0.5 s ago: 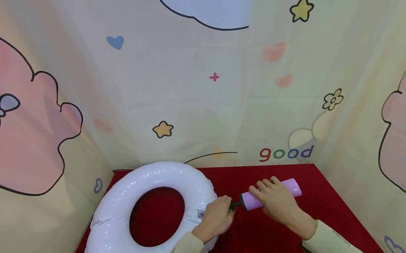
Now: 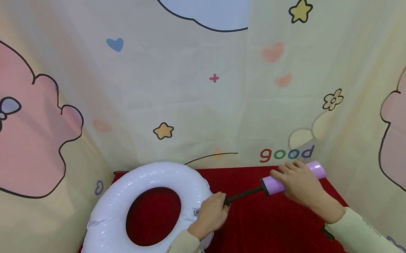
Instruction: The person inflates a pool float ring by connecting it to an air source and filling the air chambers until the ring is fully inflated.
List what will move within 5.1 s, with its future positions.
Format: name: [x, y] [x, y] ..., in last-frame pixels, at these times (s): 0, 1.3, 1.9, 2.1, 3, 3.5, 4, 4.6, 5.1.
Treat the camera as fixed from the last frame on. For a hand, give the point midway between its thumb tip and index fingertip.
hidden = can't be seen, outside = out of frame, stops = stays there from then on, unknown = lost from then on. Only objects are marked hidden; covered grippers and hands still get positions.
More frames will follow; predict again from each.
white inflatable swim ring with printed side: [150, 210] [155, 213] [159, 215] [155, 213] [151, 212] [158, 211] [146, 212] [147, 213] [154, 214]
purple hand air pump with black nozzle: [275, 184] [263, 195] [261, 195] [264, 195] [271, 193] [261, 199] [271, 194] [264, 196] [260, 201]
left hand: [228, 201] [234, 204] [238, 203] [234, 203] [229, 204] [237, 204] [226, 205] [227, 207] [235, 207]
right hand: [270, 182] [262, 189] [256, 190] [262, 189] [270, 189] [256, 194] [265, 190] [264, 192] [255, 195]

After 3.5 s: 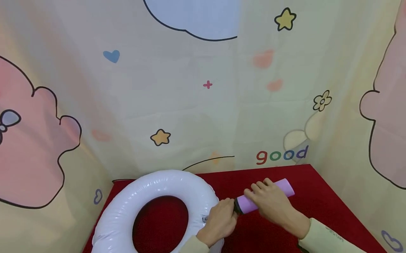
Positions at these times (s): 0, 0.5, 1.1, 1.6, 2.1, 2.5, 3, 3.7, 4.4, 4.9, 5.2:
white inflatable swim ring with printed side: [157, 216] [145, 217] [146, 219] [154, 219] [146, 219] [151, 219] [150, 220] [149, 219] [148, 221] [155, 220] [153, 220]
purple hand air pump with black nozzle: [258, 199] [267, 193] [261, 196] [257, 201] [271, 185] [255, 198] [260, 193] [276, 181] [269, 189] [256, 195] [271, 185]
left hand: [235, 205] [225, 207] [226, 209] [233, 208] [227, 204] [232, 205] [230, 205] [230, 204] [228, 207] [235, 203] [233, 205]
right hand: [253, 194] [261, 190] [260, 192] [252, 196] [268, 181] [252, 192] [259, 188] unknown

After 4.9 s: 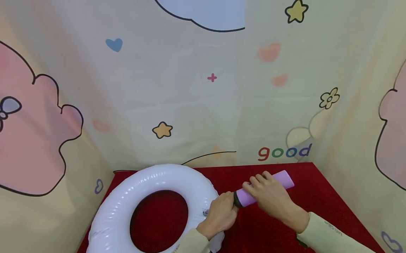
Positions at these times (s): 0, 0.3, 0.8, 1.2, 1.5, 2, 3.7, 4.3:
purple hand air pump with black nozzle: [258, 192] [273, 183] [260, 192] [281, 182] [261, 190] [277, 172] [279, 181] [272, 185]
right hand: [253, 186] [273, 177] [254, 185] [280, 175] [256, 184] [277, 165] unknown

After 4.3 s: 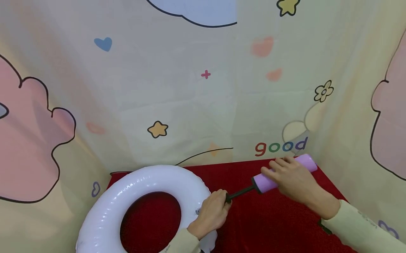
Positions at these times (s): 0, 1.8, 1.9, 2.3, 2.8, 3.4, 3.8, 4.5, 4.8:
white inflatable swim ring with printed side: [147, 214] [147, 214] [147, 214] [154, 214] [155, 214] [148, 215] [154, 215] stops
purple hand air pump with black nozzle: [269, 181] [274, 173] [272, 176] [260, 185] [264, 180] [274, 176] [256, 188] stops
left hand: [229, 199] [230, 196] [232, 196] [236, 196] [235, 197] [232, 197] [238, 196] [224, 193] [208, 202]
right hand: [269, 175] [272, 167] [269, 170] [257, 180] [263, 174] [268, 173] [251, 182] [249, 184] [248, 186]

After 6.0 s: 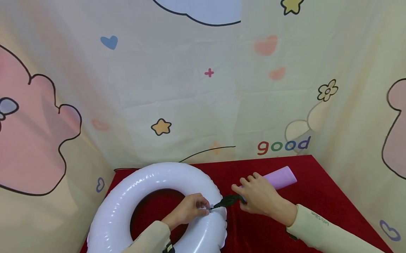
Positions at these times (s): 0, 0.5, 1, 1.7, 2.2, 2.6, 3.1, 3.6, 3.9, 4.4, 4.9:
purple hand air pump with black nozzle: [258, 188] [257, 187] [261, 183] [302, 188] [305, 201] stops
right hand: [240, 191] [239, 191] [244, 186] [277, 178] [283, 188] [281, 188] [244, 192] [214, 198] [212, 200] [214, 202] [215, 203]

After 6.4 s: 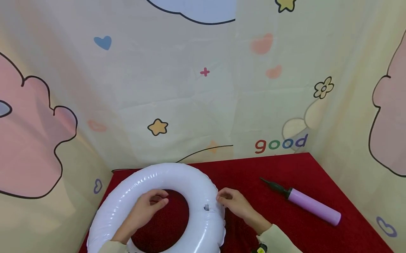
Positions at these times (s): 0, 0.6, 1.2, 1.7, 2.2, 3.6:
white inflatable swim ring with printed side: [157, 212] [157, 212] [171, 211] [209, 208] [216, 197] hidden
left hand: [172, 192] [106, 205] [122, 204] [155, 199] [162, 191] unknown
right hand: [218, 193] [218, 190] [228, 189] [259, 186] [271, 178] unknown

